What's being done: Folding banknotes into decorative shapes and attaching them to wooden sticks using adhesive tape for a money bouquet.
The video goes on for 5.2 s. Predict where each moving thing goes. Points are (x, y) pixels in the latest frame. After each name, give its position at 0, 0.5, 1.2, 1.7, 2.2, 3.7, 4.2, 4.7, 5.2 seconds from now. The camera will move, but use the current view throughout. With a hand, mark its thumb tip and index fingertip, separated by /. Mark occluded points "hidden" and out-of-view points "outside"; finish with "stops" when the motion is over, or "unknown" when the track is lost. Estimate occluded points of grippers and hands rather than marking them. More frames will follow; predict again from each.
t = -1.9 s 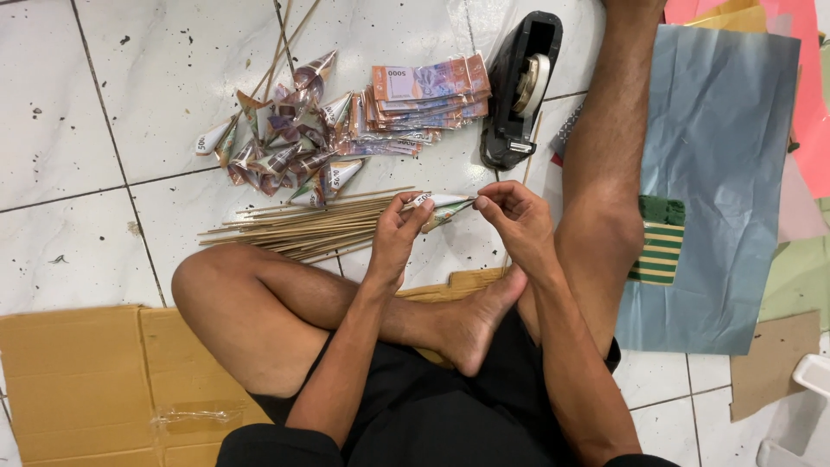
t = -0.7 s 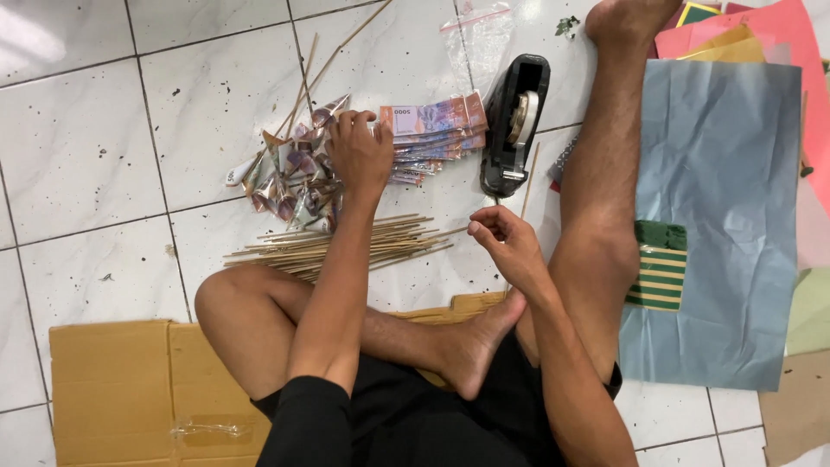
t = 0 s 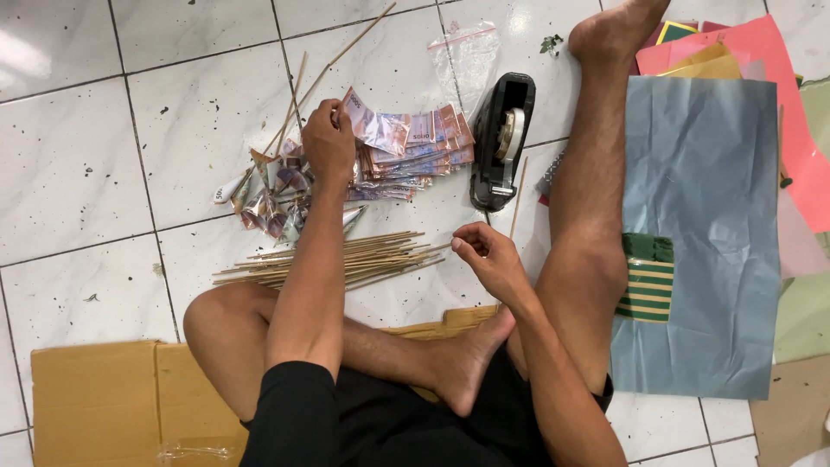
plastic-wrapped 5000 banknote: (376, 127) (445, 238) (472, 221) (430, 256) (421, 261) (440, 258) (443, 274) (442, 268) (442, 257)
left hand: (346, 114)/(347, 112) (450, 197)/(464, 194) (442, 242)/(437, 221) (400, 250)/(412, 227) (404, 256)/(412, 225) (429, 255)/(413, 247) (429, 285)/(414, 274) (435, 259)/(422, 248) (432, 244)/(418, 239)
right hand: (453, 241)/(453, 234) (475, 234)/(470, 227) (491, 222)/(494, 225) (480, 247)/(486, 209) (454, 269)/(455, 260) (463, 251)/(474, 251) (465, 263)/(471, 262) (464, 261)/(471, 257) (461, 250)/(474, 215)

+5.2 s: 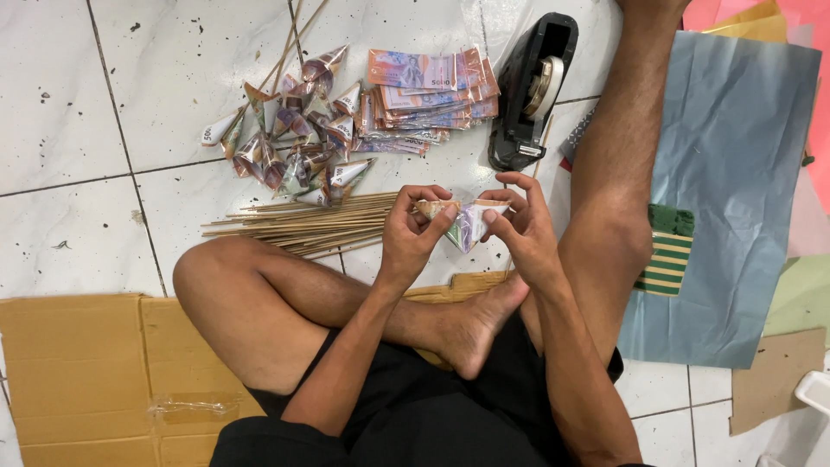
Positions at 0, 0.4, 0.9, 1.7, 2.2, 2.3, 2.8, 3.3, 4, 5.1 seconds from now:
plastic-wrapped 5000 banknote: (464, 222) (465, 221) (463, 217) (472, 208) (455, 202) (453, 202) (455, 201) (463, 196) (457, 197) (457, 205)
left hand: (454, 207)/(438, 200) (452, 212)/(437, 202) (448, 210)/(433, 208) (461, 217)/(467, 203) (447, 208)/(452, 195) (447, 204)/(451, 194) (442, 202)/(446, 195) (456, 213)/(457, 219) (448, 209)/(445, 194) (448, 203)/(439, 194)
right hand: (485, 215)/(500, 177) (479, 214)/(510, 175) (473, 212)/(478, 205) (472, 209)/(490, 210) (472, 218)/(468, 201) (471, 217)/(465, 202) (470, 218)/(467, 197) (477, 214)/(477, 194) (469, 219)/(467, 201) (478, 222)/(466, 208)

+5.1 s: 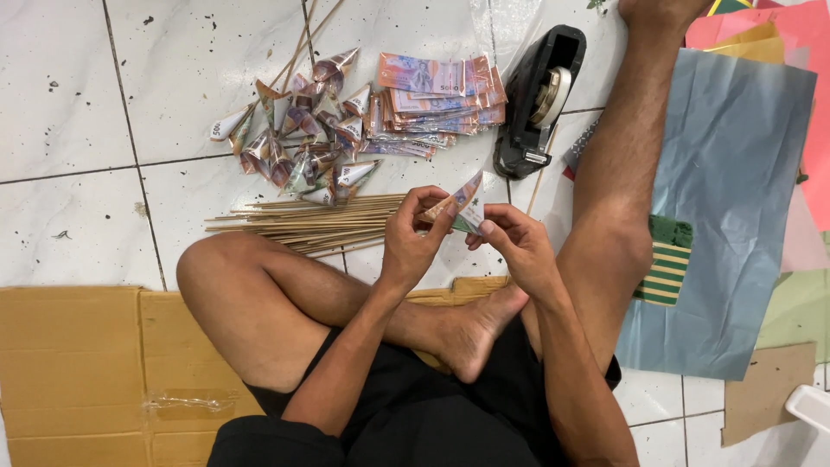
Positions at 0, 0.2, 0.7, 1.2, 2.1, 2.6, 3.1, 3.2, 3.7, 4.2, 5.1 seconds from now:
plastic-wrapped 5000 banknote: (463, 208) (465, 205) (468, 199) (475, 196) (469, 199) (474, 221) (472, 232) (470, 231) (466, 227) (466, 223) (468, 214)
left hand: (455, 206)/(446, 196) (458, 208)/(448, 198) (456, 210)/(444, 215) (459, 204)/(455, 219) (463, 205)/(463, 202) (471, 226)/(460, 194) (464, 217)/(460, 217) (461, 217)/(456, 215) (450, 213)/(438, 207) (444, 209)/(431, 207) (464, 215)/(461, 229)
right hand: (483, 226)/(472, 211) (484, 221)/(477, 209) (488, 214)/(485, 207) (495, 208)/(492, 203) (494, 210)/(490, 204) (489, 225)/(501, 195) (488, 227)/(497, 212) (488, 227)/(502, 207) (486, 222)/(493, 214) (478, 216)/(527, 174) (474, 217)/(496, 192)

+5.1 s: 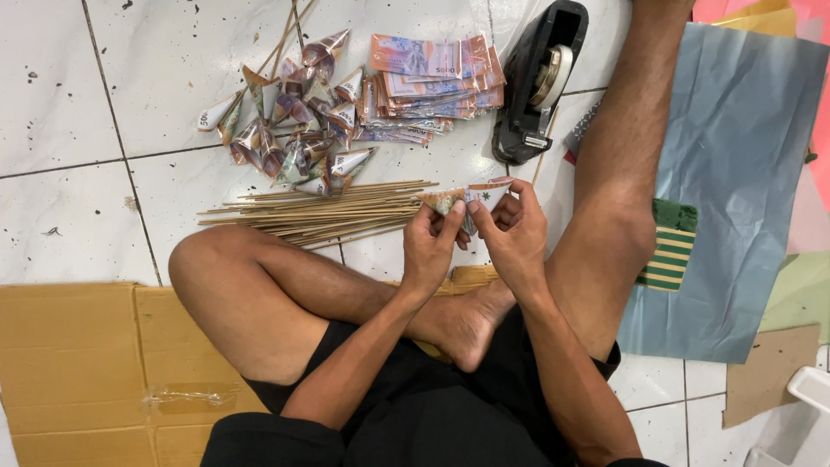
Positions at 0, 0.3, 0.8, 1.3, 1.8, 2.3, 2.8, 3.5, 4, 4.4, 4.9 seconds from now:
plastic-wrapped 5000 banknote: (466, 202) (463, 202) (453, 194) (447, 192) (455, 187) (455, 188) (457, 194) (456, 198) (443, 194) stops
left hand: (461, 204)/(459, 218) (459, 201)/(459, 216) (448, 195)/(447, 209) (460, 194)/(451, 202) (453, 200)/(453, 212) (450, 194)/(440, 174) (452, 199)/(441, 200) (446, 192)/(443, 215) (408, 180)/(439, 187) (433, 187)/(440, 184) (440, 186)/(448, 183)
right hand: (472, 205)/(495, 179) (470, 206)/(499, 193) (466, 212)/(480, 195) (468, 208)/(481, 195) (469, 207)/(483, 192) (469, 208)/(482, 191) (471, 207)/(479, 195) (467, 209)/(474, 199) (465, 211)/(460, 199) (463, 209)/(467, 196) (463, 211)/(471, 198)

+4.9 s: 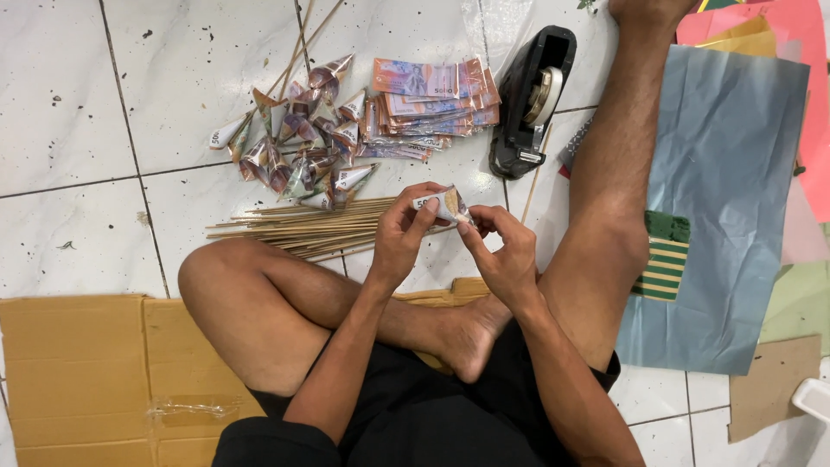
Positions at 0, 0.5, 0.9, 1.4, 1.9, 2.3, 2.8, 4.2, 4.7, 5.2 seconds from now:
plastic-wrapped 5000 banknote: (444, 206) (448, 207) (447, 209) (447, 210) (447, 206) (442, 208) (468, 224) (478, 222) stops
left hand: (438, 200)/(446, 197) (443, 204)/(450, 203) (444, 205)/(451, 204) (441, 205)/(450, 203) (435, 206)/(441, 189) (462, 232)/(449, 190) (472, 239)/(474, 205) (461, 229)/(462, 205) (460, 227)/(460, 201) (466, 235)/(464, 199)
right hand: (461, 224)/(468, 211) (462, 223)/(471, 208) (461, 224)/(468, 212) (459, 226)/(467, 211) (475, 219)/(464, 220) (471, 221)/(457, 220) (482, 214)/(479, 211) (495, 223)/(497, 226) stops

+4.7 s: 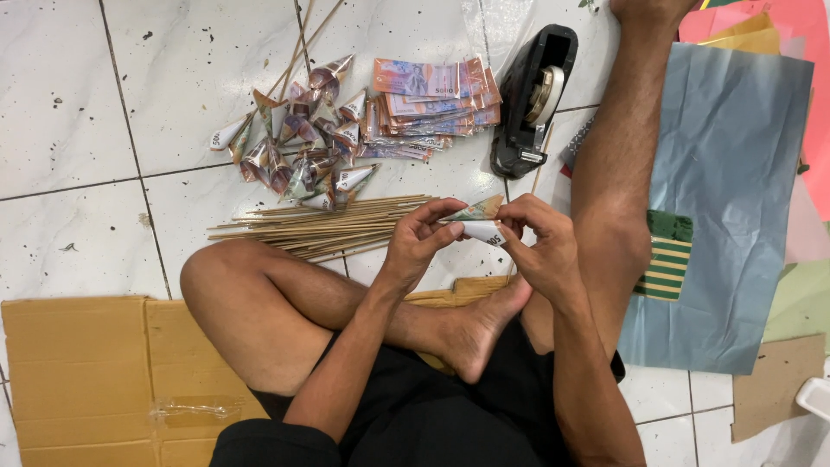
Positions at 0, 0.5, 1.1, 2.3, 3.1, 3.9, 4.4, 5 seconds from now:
plastic-wrapped 5000 banknote: (477, 222) (478, 223) (464, 270) (479, 245) (482, 209) (483, 210) (470, 214) (465, 216)
left hand: (460, 227)/(461, 201) (467, 236)/(465, 199) (469, 255)/(467, 240) (476, 245)/(472, 210) (448, 214)/(448, 198) (452, 213)/(451, 196) (437, 204)/(441, 189) (433, 201)/(438, 185)
right hand: (492, 223)/(495, 222) (491, 223)/(496, 222) (476, 263)/(475, 261) (488, 246)/(484, 243) (489, 211)/(492, 207) (487, 213)/(489, 206) (467, 217)/(471, 215) (458, 223)/(465, 226)

